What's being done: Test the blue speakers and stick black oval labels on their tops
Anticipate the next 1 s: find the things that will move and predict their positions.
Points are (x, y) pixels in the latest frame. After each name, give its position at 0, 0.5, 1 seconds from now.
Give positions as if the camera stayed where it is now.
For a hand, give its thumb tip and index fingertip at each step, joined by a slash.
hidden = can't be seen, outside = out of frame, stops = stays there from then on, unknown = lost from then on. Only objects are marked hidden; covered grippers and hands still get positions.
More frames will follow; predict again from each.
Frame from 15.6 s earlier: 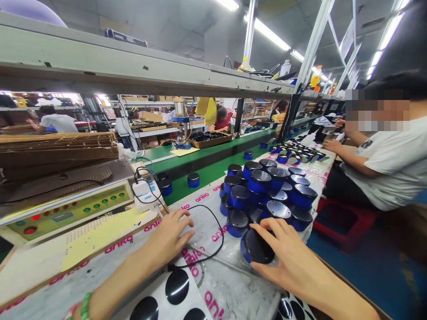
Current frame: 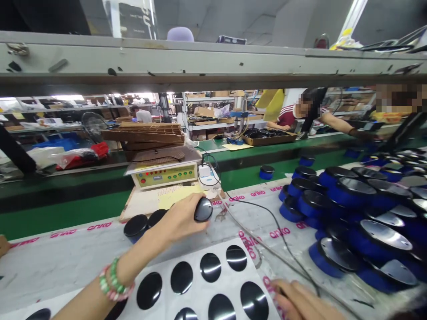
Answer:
blue speaker with black top: hidden (319, 206) (239, 222)
left hand: (205, 221)/(207, 201) (337, 226)/(305, 186) (230, 207)/(246, 212)

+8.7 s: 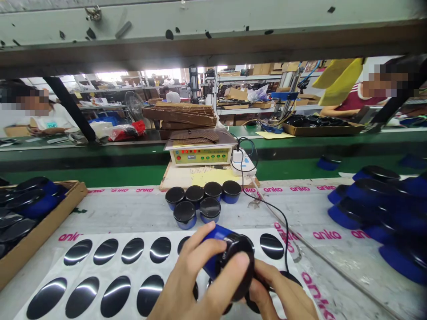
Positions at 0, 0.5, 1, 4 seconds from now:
blue speaker with black top: (229, 258) (235, 262) (230, 215) hidden
left hand: (235, 290)/(241, 251) (229, 290)/(250, 299) (237, 231)/(238, 204) (252, 218)/(252, 185)

